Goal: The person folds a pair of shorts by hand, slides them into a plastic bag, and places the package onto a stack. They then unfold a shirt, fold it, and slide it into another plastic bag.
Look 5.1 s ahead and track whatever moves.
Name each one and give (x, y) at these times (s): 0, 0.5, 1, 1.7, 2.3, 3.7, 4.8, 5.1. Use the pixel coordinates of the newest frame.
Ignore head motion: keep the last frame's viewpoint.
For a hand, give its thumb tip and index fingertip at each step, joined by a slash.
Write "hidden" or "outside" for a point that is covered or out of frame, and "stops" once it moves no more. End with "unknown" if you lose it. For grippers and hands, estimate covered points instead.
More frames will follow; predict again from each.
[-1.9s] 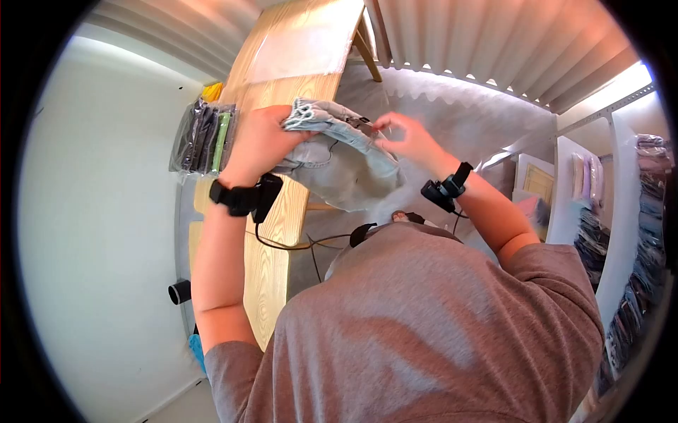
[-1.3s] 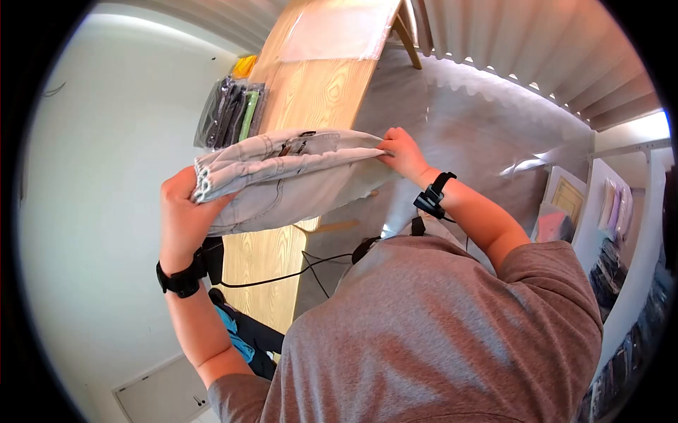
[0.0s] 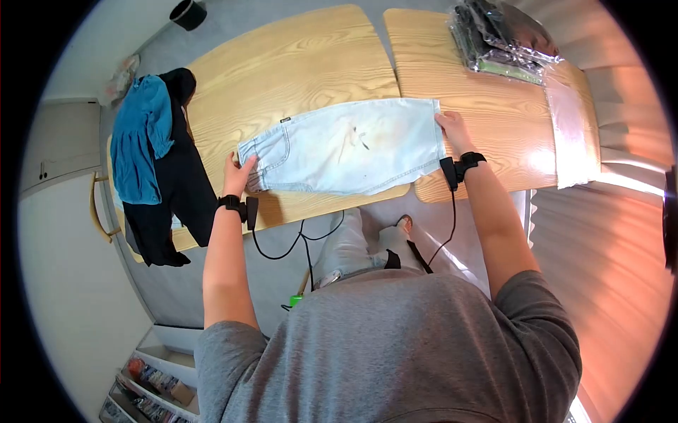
light blue denim shorts: (344, 146) (345, 144) (352, 141) (346, 143) (345, 139) (333, 142) (293, 154) (296, 143)
left hand: (251, 153)/(239, 149) (252, 138)/(235, 132) (383, 182)/(373, 161) (331, 182)/(337, 172) (310, 173)/(310, 171) (398, 143)/(402, 145) (258, 161)/(256, 136) (310, 124)/(311, 94)
right hand: (433, 113)/(441, 111) (433, 110)/(437, 115) (438, 142)/(438, 153) (434, 161)/(442, 147) (433, 152)/(433, 144) (404, 142)/(412, 127) (330, 171)/(333, 142) (342, 164)/(354, 146)

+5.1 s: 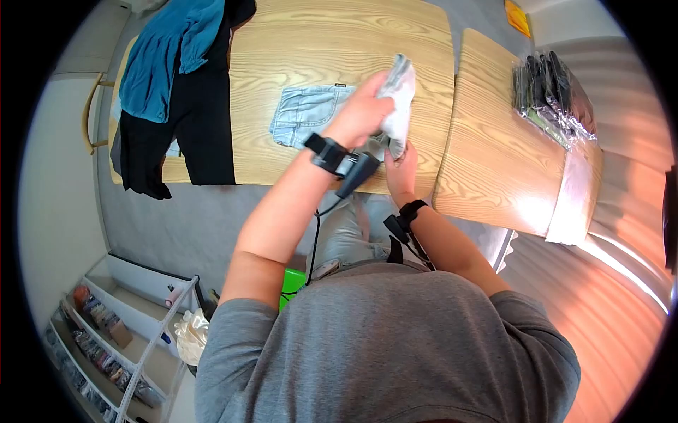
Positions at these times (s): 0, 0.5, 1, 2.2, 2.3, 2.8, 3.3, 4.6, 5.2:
light blue denim shorts: (355, 111) (383, 127) (361, 123) (344, 121) (351, 120) (358, 113) (370, 115) (350, 112) (300, 121)
clear plastic bag: (573, 196) (573, 196) (573, 196) (573, 196) (573, 196) (573, 196) (574, 199) (468, 182) (425, 122)
left hand: (395, 101)/(402, 74) (474, 163)/(485, 144) (330, 120)/(336, 95) (313, 121)/(312, 98) (315, 121)/(315, 98) (323, 122)/(315, 102) (346, 146)/(341, 126) (313, 123)/(281, 122) (263, 141)/(256, 127)
right hand: (383, 149)/(400, 137) (373, 172)/(371, 148) (360, 174)/(372, 152) (360, 149)/(363, 126) (373, 148)/(380, 124) (535, 208)/(542, 203) (558, 210)/(558, 210) (424, 179)/(426, 178) (373, 134)/(378, 133)

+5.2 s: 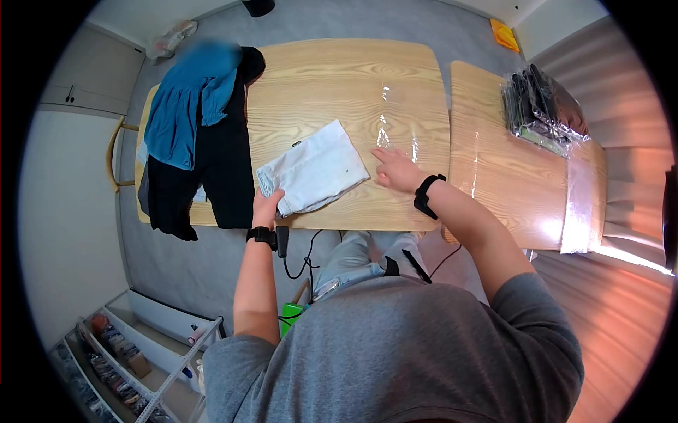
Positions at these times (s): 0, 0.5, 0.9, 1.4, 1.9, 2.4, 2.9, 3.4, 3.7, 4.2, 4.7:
light blue denim shorts: (314, 169) (361, 124) (408, 178) (415, 181) (500, 228) (485, 223) (437, 213) (411, 194) (411, 157) (398, 136) (393, 139)
clear plastic bag: (426, 159) (431, 162) (431, 162) (431, 162) (396, 147) (385, 132) (385, 128) (379, 118) (376, 119) (372, 114) (367, 124)
left hand: (282, 188)/(275, 176) (337, 179)/(332, 161) (370, 211)/(378, 206) (359, 191)/(363, 178) (389, 183)/(392, 161) (389, 197)/(399, 181) (380, 183)/(385, 161) (374, 185)/(386, 163) (371, 190)/(386, 169) (373, 191)/(387, 169) (361, 190)/(352, 189)
right hand: (379, 176)/(384, 174) (424, 140)/(394, 146) (436, 175)/(421, 168) (424, 185)/(423, 171) (505, 242)/(511, 226) (492, 238)/(496, 220) (455, 224)/(452, 204) (420, 184)/(410, 181) (426, 152)/(415, 153) (414, 131)/(410, 127) (396, 159)/(393, 150)

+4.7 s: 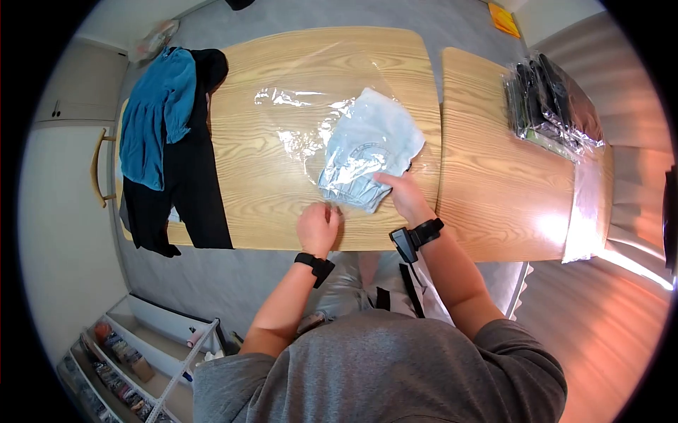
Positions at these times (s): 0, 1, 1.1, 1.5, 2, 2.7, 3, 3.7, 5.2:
light blue denim shorts: (371, 149) (303, 118) (302, 118) (282, 117) (284, 123) (263, 125) (261, 128) (257, 132) (268, 130)
clear plastic bag: (339, 132) (312, 129) (309, 126) (295, 132) (306, 140) (307, 145) (308, 149) (302, 153) (297, 160)
left hand: (335, 209)/(325, 208) (326, 212)/(324, 215) (322, 214)/(320, 220) (336, 233)/(330, 232) (374, 226)/(364, 209) (367, 242)/(354, 222) (356, 241)/(353, 231) (371, 246)/(357, 225) (255, 178)/(264, 188)
right hand: (374, 174)/(371, 161) (300, 145)/(296, 143) (295, 150)/(291, 149) (316, 144)/(308, 146) (301, 147)/(303, 144) (277, 155)/(282, 162) (266, 166)/(267, 173) (267, 166)/(244, 160) (348, 110)/(354, 122)

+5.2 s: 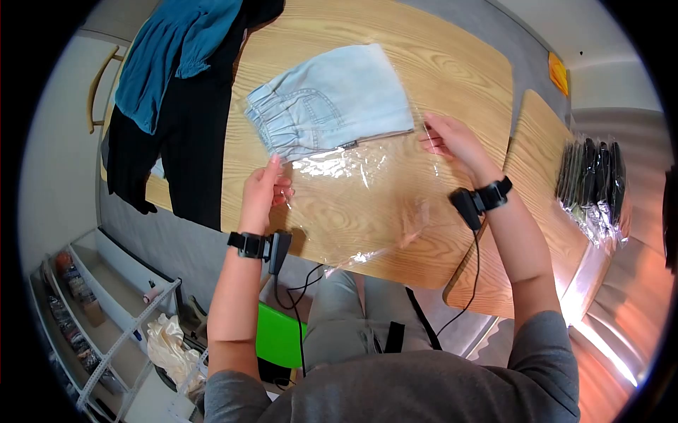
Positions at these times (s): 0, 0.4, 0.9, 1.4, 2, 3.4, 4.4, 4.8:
light blue denim shorts: (331, 103) (341, 114) (348, 135) (345, 156) (345, 156) (335, 163) (338, 155) (338, 155)
clear plastic bag: (344, 153) (351, 158) (351, 177) (349, 185) (348, 196) (339, 158) (335, 154) (337, 151)
left hand: (277, 156)/(284, 172) (284, 166)/(285, 177) (285, 180)/(286, 191) (282, 219)/(295, 202) (276, 210)/(287, 216) (257, 184)/(268, 209) (332, 168)/(323, 133) (332, 166)/(324, 131)
right hand: (426, 115)/(423, 130) (416, 147)/(419, 152) (423, 177)/(425, 185) (423, 206)/(402, 192) (430, 188)/(418, 195) (338, 144)/(342, 111) (341, 138)/(343, 109) (349, 145)/(352, 112)

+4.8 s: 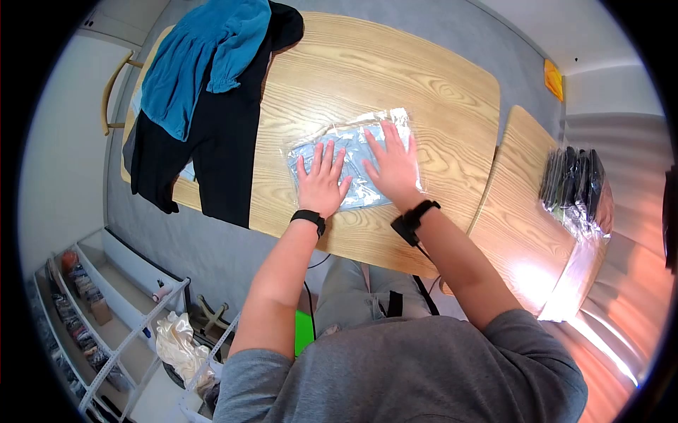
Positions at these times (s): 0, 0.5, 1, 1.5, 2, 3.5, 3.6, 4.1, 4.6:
light blue denim shorts: (353, 166) (353, 166) (353, 166) (353, 166) (353, 166) (357, 167) (358, 190) (340, 197) (379, 200)
clear plastic bag: (353, 163) (358, 166) (354, 160) (354, 158) (351, 157) (360, 170) (362, 191) (341, 199) (383, 206)
right hand: (363, 158)/(365, 132) (376, 174)/(376, 151) (361, 165)/(356, 143) (361, 164)/(357, 141) (357, 166)/(350, 144) (415, 204)/(420, 171) (421, 217)/(428, 179) (398, 201)/(402, 184) (441, 220)/(443, 200)

